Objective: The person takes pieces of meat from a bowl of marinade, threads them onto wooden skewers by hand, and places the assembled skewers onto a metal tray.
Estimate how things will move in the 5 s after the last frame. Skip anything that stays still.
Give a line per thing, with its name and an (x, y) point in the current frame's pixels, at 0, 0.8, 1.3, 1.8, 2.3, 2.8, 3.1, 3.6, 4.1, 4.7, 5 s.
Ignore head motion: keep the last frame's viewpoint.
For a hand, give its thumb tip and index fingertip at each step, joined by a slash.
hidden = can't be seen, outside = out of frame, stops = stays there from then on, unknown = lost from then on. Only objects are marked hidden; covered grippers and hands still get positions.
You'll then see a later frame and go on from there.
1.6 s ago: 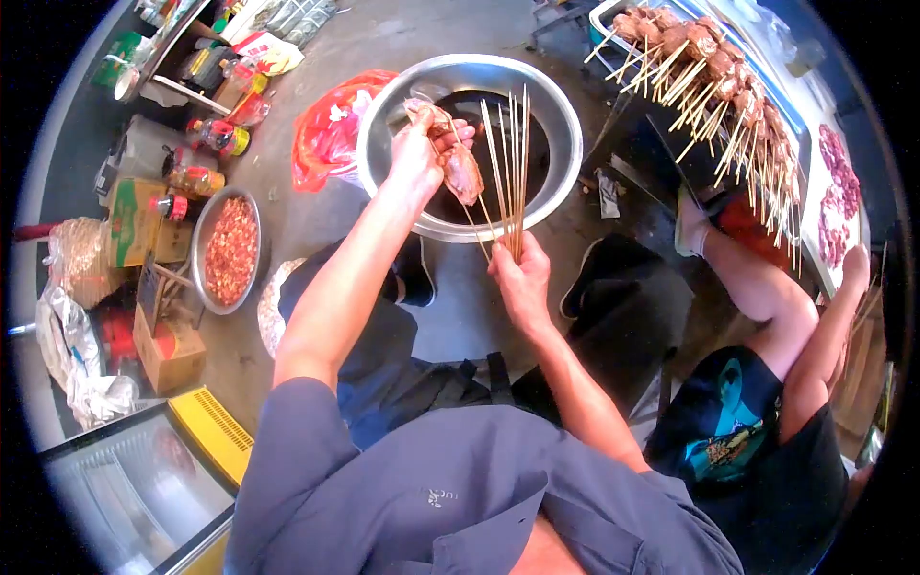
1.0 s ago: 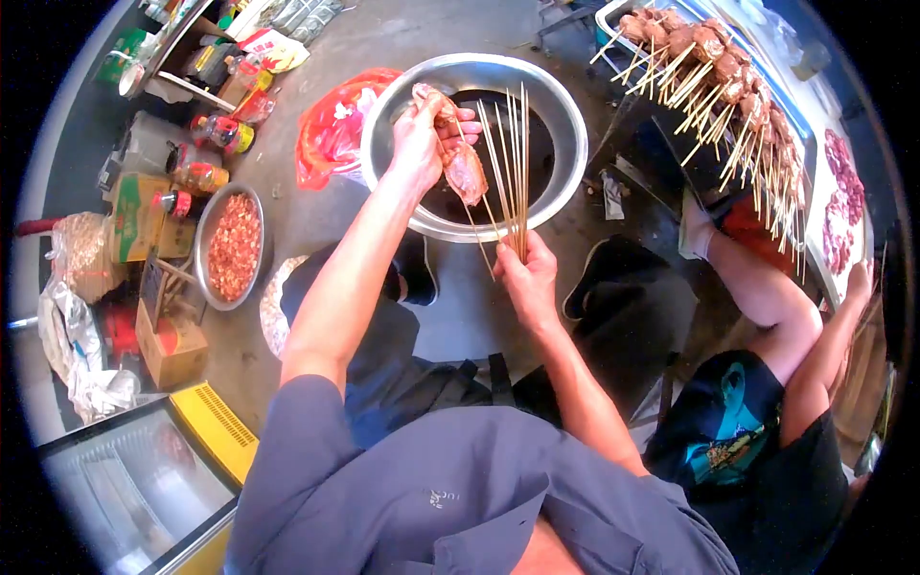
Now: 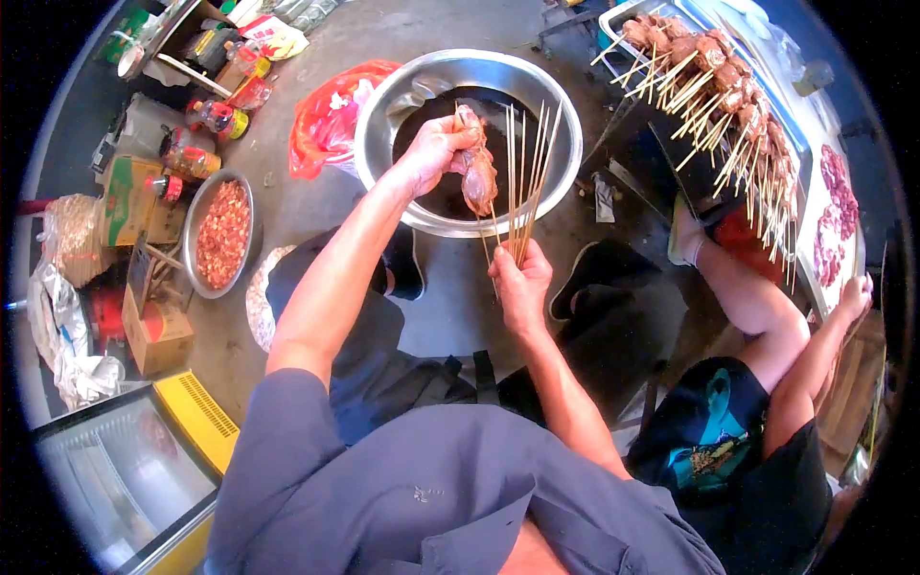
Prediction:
bundle of wooden skewers: (525, 187) (526, 173) (515, 177) (515, 163) (502, 170) (513, 206) (540, 177) (540, 187) (537, 192) (530, 187) (517, 183)
skewered meat on two sticks: (476, 168) (487, 171) (490, 182) (488, 167) (561, 1) (768, 127) hidden hidden hidden hidden hidden
left hand: (479, 131)/(481, 136) (491, 132)/(492, 137) (497, 149)/(500, 149) (496, 156)/(495, 147) (577, 8)/outside (788, 134)/(775, 117) outside (461, 163)/(459, 137) (451, 152)/(449, 138) (466, 136)/(473, 120) (458, 120)/(462, 109)
right hand: (499, 251)/(499, 252) (500, 234)/(501, 230) (489, 246)/(486, 247) (494, 236)/(486, 242) (508, 241)/(496, 253) (516, 251)/(505, 249) (526, 246)/(520, 246) (519, 244)/(521, 243) (511, 242)/(512, 241) (504, 242)/(503, 238) (495, 246)/(493, 241)

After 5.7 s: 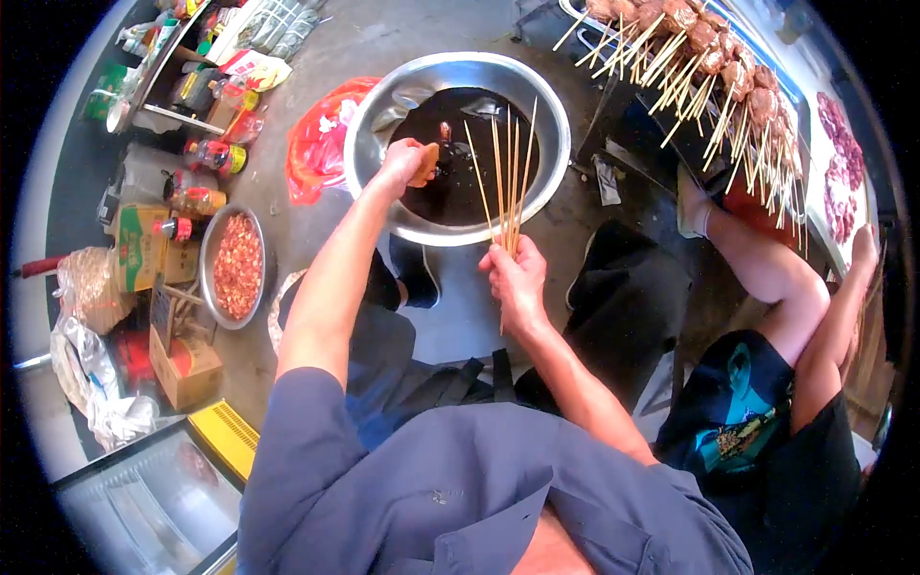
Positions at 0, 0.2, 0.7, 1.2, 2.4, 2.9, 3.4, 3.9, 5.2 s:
bundle of wooden skewers: (509, 187) (513, 184) (513, 182) (514, 186) (514, 188) (513, 187) (491, 191) (495, 185) (497, 196)
small marinated meat piece: (425, 162) hidden hidden hidden hidden (441, 139) (427, 135) (420, 121) (438, 126)
left hand: (432, 147)/(431, 153) (431, 129)/(428, 147) (465, 132)/(449, 122) (447, 161)/(447, 154) (468, 203)/(458, 194) (443, 136)/(443, 126) (429, 142)/(431, 128) (425, 120)/(432, 116) (448, 123)/(456, 132)

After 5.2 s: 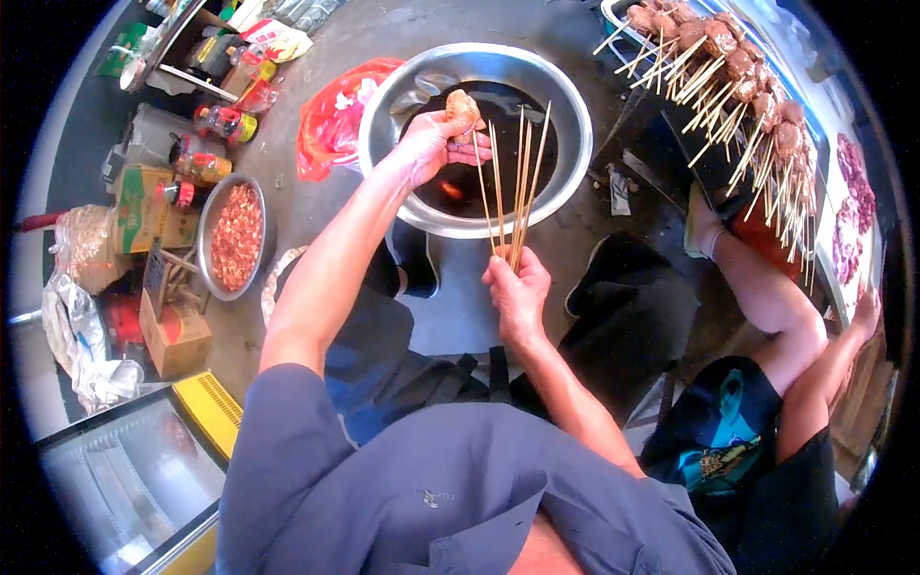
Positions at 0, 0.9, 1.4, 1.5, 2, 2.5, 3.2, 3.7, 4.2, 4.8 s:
bundle of wooden skewers: (513, 194) (558, 182) (544, 193) (542, 194) (530, 190) (516, 192) (518, 189) (522, 190) (526, 198) (540, 191)
small marinated meat piece: (461, 115) (513, 173) (506, 189) (505, 191) (493, 193) (479, 196) (481, 195) (484, 196) (487, 206) (495, 198)
marinated meat piece: hidden hidden hidden (460, 191) (459, 122) (449, 107) (450, 107) (457, 107) (468, 122) (490, 150)
left hand: (472, 113)/(479, 124) (513, 165)/(520, 173) (455, 201)/(453, 189) (458, 196)/(455, 187) (457, 115)/(463, 107) (449, 100)/(458, 94) (451, 104)/(458, 97) (460, 107)/(465, 98) (469, 121)/(476, 116) (490, 151)/(495, 145)
right hand: (495, 259)/(493, 255) (522, 228)/(523, 226) (510, 240)/(510, 239) (509, 242)/(509, 240) (501, 246)/(502, 245) (491, 251)/(491, 247) (492, 252)/(492, 248) (495, 252)/(495, 250) (495, 259)/(496, 256) (504, 249)/(504, 247)

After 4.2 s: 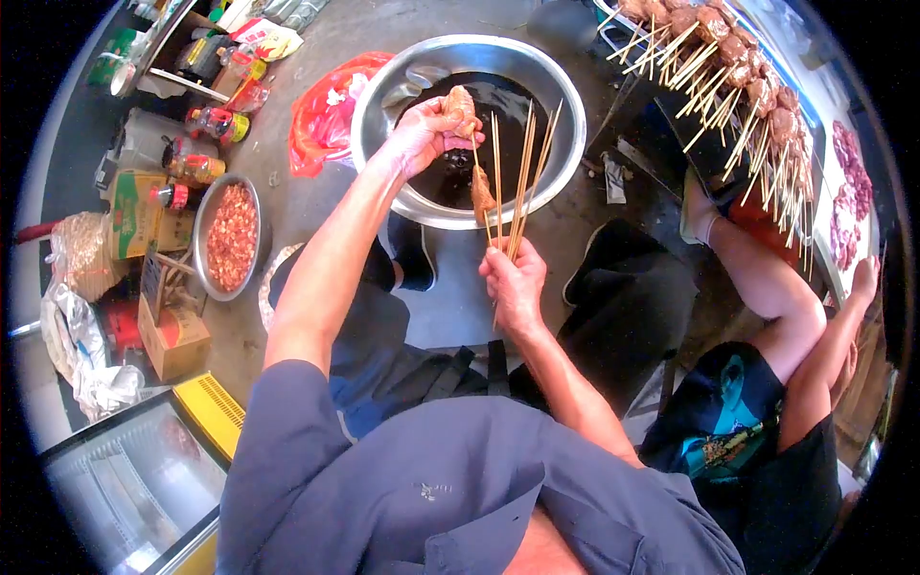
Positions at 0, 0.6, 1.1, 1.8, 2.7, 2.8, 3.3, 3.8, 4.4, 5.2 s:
bundle of wooden skewers: (520, 187) (534, 179) (535, 174) (530, 165) (492, 163) (491, 162) (510, 175) (510, 178) (531, 177) (534, 180)
small marinated meat piece: (482, 196) (489, 188) (485, 184) (482, 193) (390, 98) (390, 94) (385, 88) (395, 75) (420, 91) (446, 109)
marinated meat piece: (460, 112) (484, 140) (481, 138) (474, 127) (428, 125) (429, 121) (425, 110) (432, 110) (457, 131) (478, 154)
left hand: (462, 111)/(468, 106) (483, 141)/(489, 134) (488, 149)/(488, 133) (489, 170)/(491, 140) (432, 116)/(437, 115) (429, 111)/(434, 110) (418, 94)/(430, 94) (430, 97)/(440, 96) (457, 116)/(465, 120) (477, 141)/(482, 143)
right hand: (491, 249)/(492, 246) (500, 238)/(500, 237) (500, 229)/(501, 228) (497, 219)/(497, 217) (499, 228)/(496, 226) (500, 232)/(496, 227) (500, 243)/(504, 240) (499, 245)/(505, 249) (510, 240)/(511, 240) (512, 243)/(511, 245)

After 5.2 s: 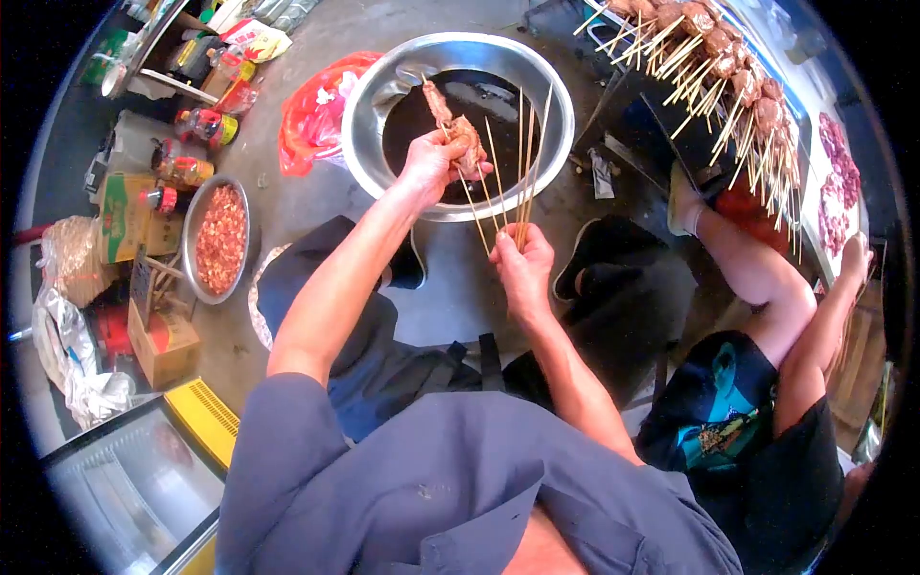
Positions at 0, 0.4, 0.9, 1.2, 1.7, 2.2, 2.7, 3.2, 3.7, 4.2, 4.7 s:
bundle of wooden skewers: (523, 172) (540, 171) (526, 171) (527, 167) (513, 166) (517, 164) (520, 167) (519, 177) (524, 158) (489, 170) (489, 162)
small marinated meat piece: (436, 103) (469, 114) (430, 91) (432, 101) (430, 96) (423, 92) (438, 108) (461, 131) (466, 128) (465, 132) (468, 124)
marinated meat piece: (467, 148) (489, 164) (464, 136) (459, 134) (439, 146) (449, 144) (460, 159) (476, 184) stops
left hand: (467, 135)/(472, 137) (491, 155)/(496, 154) (469, 127)/(472, 122) (443, 106)/(457, 117) (419, 101)/(436, 106) (427, 92)/(442, 92) (449, 113)/(456, 112) (473, 142)/(476, 139) (476, 134)/(482, 132) (471, 139)/(479, 137) (484, 148)/(484, 137)
right hand: (502, 234)/(502, 237) (507, 224)/(507, 227) (502, 225)/(502, 228) (501, 227)/(501, 231) (492, 234)/(493, 235) (495, 231)/(496, 235) (496, 234)/(496, 236) (490, 235)/(491, 236) (495, 219)/(495, 218) (474, 240)/(473, 240) (480, 231)/(478, 233)

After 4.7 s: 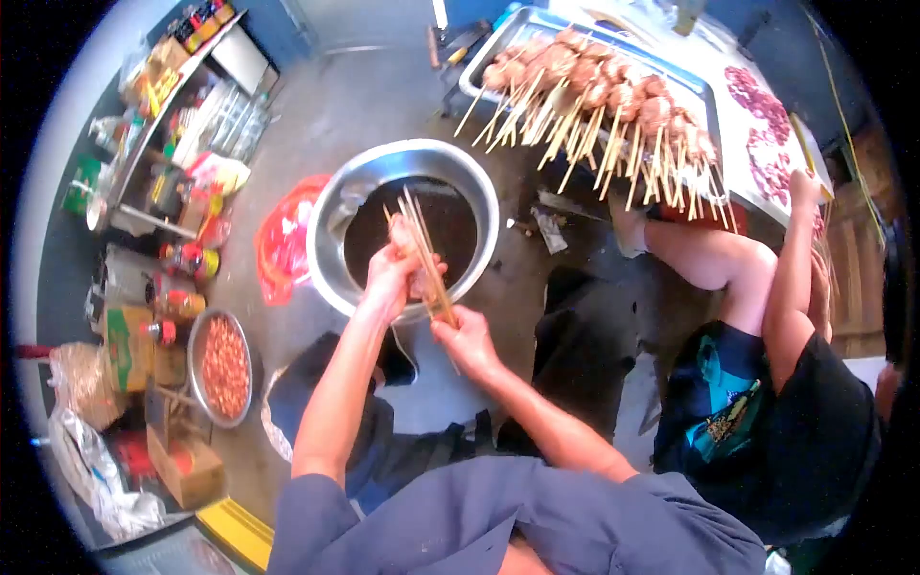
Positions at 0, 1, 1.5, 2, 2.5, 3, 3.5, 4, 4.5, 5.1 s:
bundle of wooden skewers: (428, 262) (442, 269) (396, 255) (252, 301) (227, 323) (222, 370) (212, 396) (222, 372) (227, 360) (231, 364)
small marinated meat piece: (402, 234) (650, 72) hidden hidden hidden hidden hidden hidden hidden hidden
marinated meat piece: (421, 280) (637, 99) hidden hidden hidden hidden hidden hidden hidden hidden
left hand: (420, 252)/(420, 241) (647, 69)/(631, 52) (369, 205)/(369, 197) (379, 247)/(376, 244) (378, 252)/(376, 252) (371, 253)/(370, 247) (364, 254)/(364, 247) (361, 253)/(360, 247) stops
right hand: (436, 322)/(437, 324) (457, 324)/(450, 319) (421, 319)/(418, 316) (317, 336)/(323, 330) (299, 358)/(313, 352) (304, 403)/(316, 401) (297, 423)/(312, 423) (299, 407)/(315, 408) (308, 400)/(326, 399) (301, 403)/(313, 402)

